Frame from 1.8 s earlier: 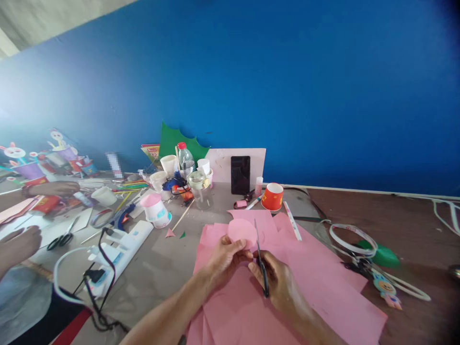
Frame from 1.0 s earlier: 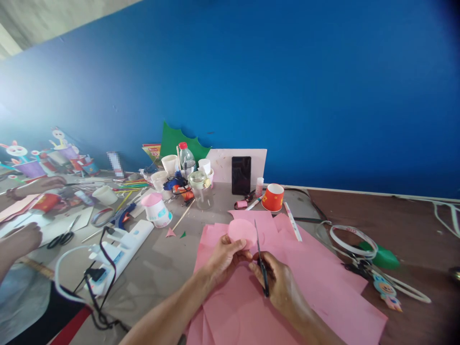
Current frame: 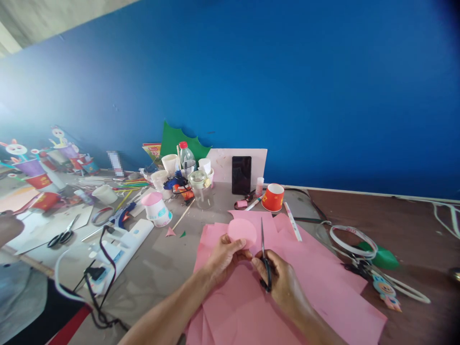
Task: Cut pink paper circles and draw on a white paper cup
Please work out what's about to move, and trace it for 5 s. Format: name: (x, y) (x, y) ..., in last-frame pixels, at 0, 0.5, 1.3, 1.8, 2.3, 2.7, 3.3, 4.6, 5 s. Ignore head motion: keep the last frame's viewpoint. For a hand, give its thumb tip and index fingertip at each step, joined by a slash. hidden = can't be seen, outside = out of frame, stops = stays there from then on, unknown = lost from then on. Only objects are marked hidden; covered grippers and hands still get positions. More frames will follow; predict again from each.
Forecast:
pink paper circle: (242, 234) (244, 235) (233, 224) (245, 235) (246, 240) (241, 234) (240, 231) (254, 251) (253, 254)
black-handled scissors: (264, 256) (282, 245) (278, 245) (281, 243) (273, 251) (275, 248) (268, 246) (264, 248) (264, 248)
left hand: (249, 241)/(248, 244) (250, 243)/(248, 245) (235, 232)/(231, 228) (243, 238)/(238, 224) (245, 245)/(242, 224) (242, 240)/(237, 221) (242, 238)/(237, 224) (244, 248)/(247, 231) (247, 251)/(251, 238)
right hand: (252, 258)/(258, 268) (268, 247)/(270, 238) (267, 250)/(272, 237) (271, 248)/(268, 239) (268, 262)/(259, 245) (267, 249)/(267, 239) (269, 255)/(272, 240) (288, 240)/(288, 232) (307, 233)/(307, 228)

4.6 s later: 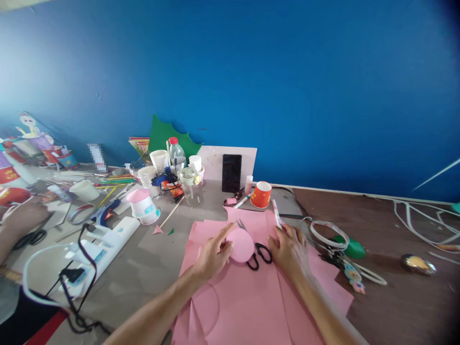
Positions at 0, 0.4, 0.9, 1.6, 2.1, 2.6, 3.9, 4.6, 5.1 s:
pink paper circle: (241, 245) (240, 249) (239, 244) (239, 244) (243, 242) (238, 248) (214, 230) (201, 218) (188, 208)
white marker with pink tip: (277, 217) (281, 222) (262, 241) (303, 224) (263, 239) (273, 234) (260, 256) (248, 311) (231, 309)
left hand: (232, 244)/(235, 227) (234, 246)/(239, 234) (235, 247)/(240, 245) (220, 228)/(227, 229) (231, 250)/(239, 245) (235, 259)/(236, 254) (213, 237)/(211, 222) (199, 220)/(201, 220) (190, 209)/(188, 207)
right hand: (274, 236)/(274, 228) (291, 228)/(290, 224) (266, 238)/(269, 232) (298, 222)/(288, 215) (259, 248)/(248, 240) (262, 242)/(259, 228) (256, 264)/(246, 242) outside/(236, 334) (236, 337)/(217, 306)

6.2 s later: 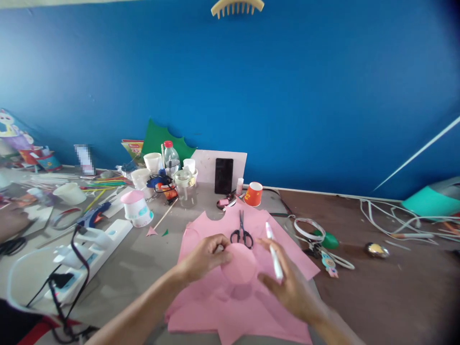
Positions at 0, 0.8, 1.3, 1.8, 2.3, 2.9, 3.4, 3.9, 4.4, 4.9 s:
pink paper circle: (239, 264) (238, 291) (234, 316) (238, 333) stops
white marker with pink tip: (274, 251) (241, 250) (269, 245) (286, 270) (283, 297) (279, 305) stops
stack of pink paper sheets: (241, 270) (237, 249) (236, 242) stops
left hand: (234, 256)/(229, 255) (230, 279)/(224, 277) (226, 301)/(235, 295) (228, 311)/(234, 312) (232, 342)/(236, 343) (234, 344)/(236, 343) (234, 343)/(235, 342) (231, 344)/(235, 340) outside/(234, 339) outside/(237, 338)
right hand: (261, 271)/(262, 240) (250, 288)/(232, 259) (262, 257)/(258, 236) (294, 269)/(277, 267) (272, 294)/(270, 302) (265, 302)/(264, 317) (265, 301)/(262, 316) (265, 302)/(265, 318) (266, 303)/(270, 320) (264, 302)/(267, 317)

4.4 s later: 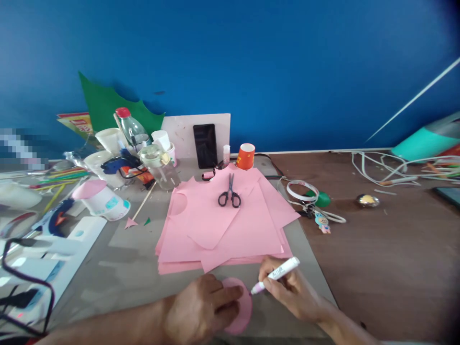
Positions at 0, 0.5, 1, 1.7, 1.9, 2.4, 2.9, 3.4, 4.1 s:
pink paper circle: (239, 306) (239, 306) (239, 306) (226, 321) (226, 321) (219, 316) (210, 228) (230, 216) (230, 216)
white marker with pink tip: (276, 274) (275, 274) (276, 275) (285, 267) (286, 270) (286, 269) (279, 248) (239, 189) (228, 221)
left hand: (228, 321)/(231, 311) (228, 323)/(235, 310) (226, 323)/(236, 310) (234, 313)/(226, 288) (234, 341)/(225, 287) (215, 308)/(215, 300) (214, 225)/(207, 222) (215, 199)/(210, 197) (199, 194)/(200, 192)
right hand: (260, 276)/(265, 289) (258, 276)/(263, 288) (259, 277)/(264, 289) (271, 265)/(256, 262) (272, 269)/(256, 266) (272, 269)/(257, 263) (266, 249)/(255, 233) (232, 189)/(230, 178) (222, 219)/(212, 208)

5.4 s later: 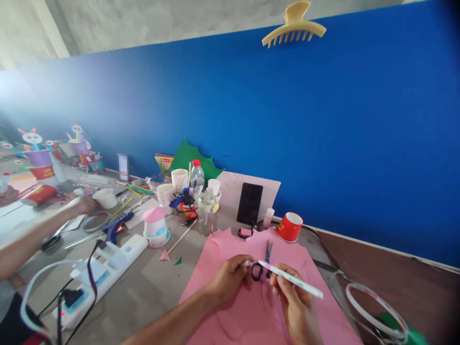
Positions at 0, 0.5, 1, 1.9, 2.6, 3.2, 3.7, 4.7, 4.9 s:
pink paper circle: (270, 295) (270, 295) (270, 295) (270, 295) (270, 295) (281, 303) (268, 272) (259, 259) (258, 258)
white marker with pink tip: (290, 279) (302, 274) (291, 277) (288, 275) (246, 234) (265, 253) stops
small marker cap: (247, 264) (248, 265) (250, 269) (259, 281) hidden hidden hidden hidden hidden
left hand: (253, 262)/(255, 262) (254, 270)/(255, 271) (251, 275)/(258, 274) (252, 291)/(264, 273) (230, 244)/(231, 235) (247, 266)/(251, 257) (256, 270)/(250, 276) (252, 260)/(242, 269) (251, 260)/(242, 269)
right hand: (280, 273)/(276, 270) (285, 268)/(280, 266) (272, 273)/(267, 269) (271, 279)/(264, 280) (290, 266)/(289, 261) (284, 289)/(286, 289) (275, 267)/(279, 275) (276, 276)/(276, 279) (280, 279)/(277, 274)

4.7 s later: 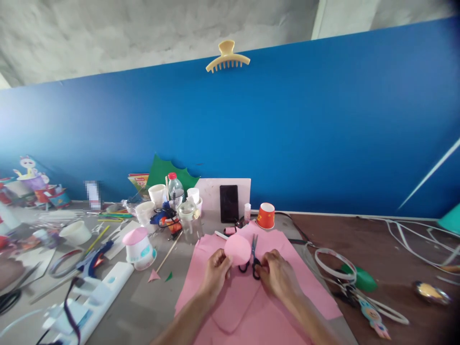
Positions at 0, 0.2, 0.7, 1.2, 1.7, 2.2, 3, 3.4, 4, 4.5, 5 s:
pink paper circle: (238, 249) (238, 249) (233, 245) (229, 247) (238, 251) (252, 268) (250, 256) (247, 253) (237, 247) (219, 242) (214, 241)
black-handled scissors: (253, 257) (253, 257) (271, 245) (240, 277) (241, 283) (269, 245) (267, 250) (261, 255) (260, 255) (244, 266) (239, 273)
left hand: (235, 254)/(230, 265) (235, 254)/(229, 265) (230, 253)/(229, 254) (227, 256)/(229, 256) (235, 259)/(233, 261) (243, 267)/(238, 273) (245, 272)/(247, 266) (240, 259)/(237, 266) (241, 261)/(241, 265) (224, 252)/(223, 257) (218, 249)/(219, 255)
right hand: (261, 263)/(262, 267) (265, 265)/(262, 262) (269, 247)/(270, 249) (239, 280)/(242, 282) (236, 284)/(233, 275) (266, 255)/(257, 240) (254, 255)/(259, 245) (246, 262)/(251, 252) (248, 262)/(251, 252) (242, 276)/(242, 273) (241, 283)/(241, 282)

